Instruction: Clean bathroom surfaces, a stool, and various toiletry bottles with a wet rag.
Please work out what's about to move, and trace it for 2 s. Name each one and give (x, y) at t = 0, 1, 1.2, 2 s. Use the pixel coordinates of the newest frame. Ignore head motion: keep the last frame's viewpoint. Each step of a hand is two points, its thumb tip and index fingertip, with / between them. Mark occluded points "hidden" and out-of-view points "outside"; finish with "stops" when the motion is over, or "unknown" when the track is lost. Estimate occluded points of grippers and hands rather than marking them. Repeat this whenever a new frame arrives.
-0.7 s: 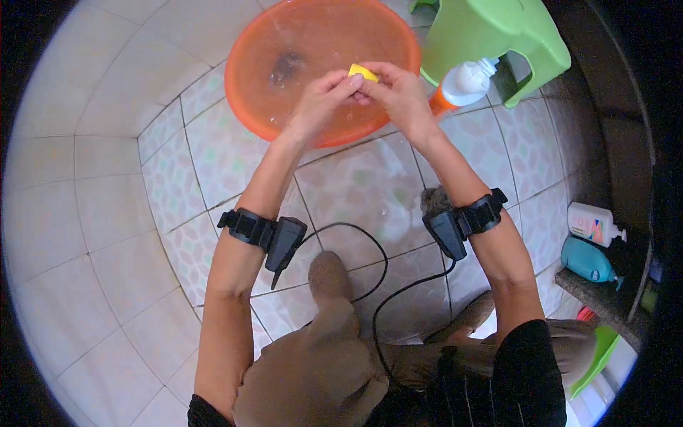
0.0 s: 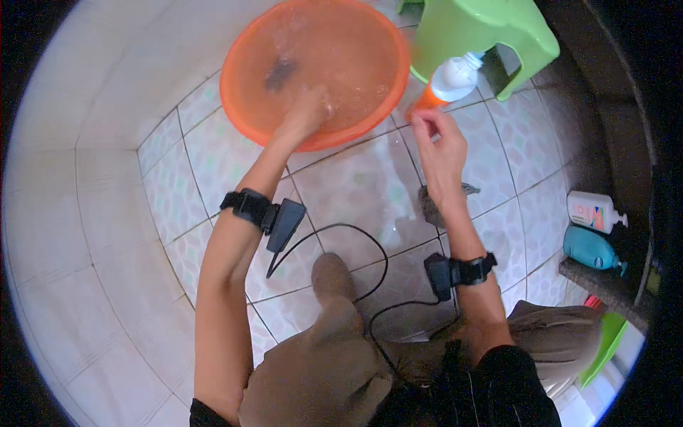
small yellow bottle cap: hidden (296, 144) (344, 204) (375, 215)
orange cleaner bottle with white neck: (446, 85) (504, 143) (523, 146) (565, 242)
left hand: (332, 101)/(327, 97) (273, 76)/(352, 90) (308, 140)/(336, 136) (409, 206)/(368, 179)
right hand: (411, 125)/(421, 114) (493, 131)/(478, 118) (514, 143)/(492, 132) (546, 271)/(527, 242)

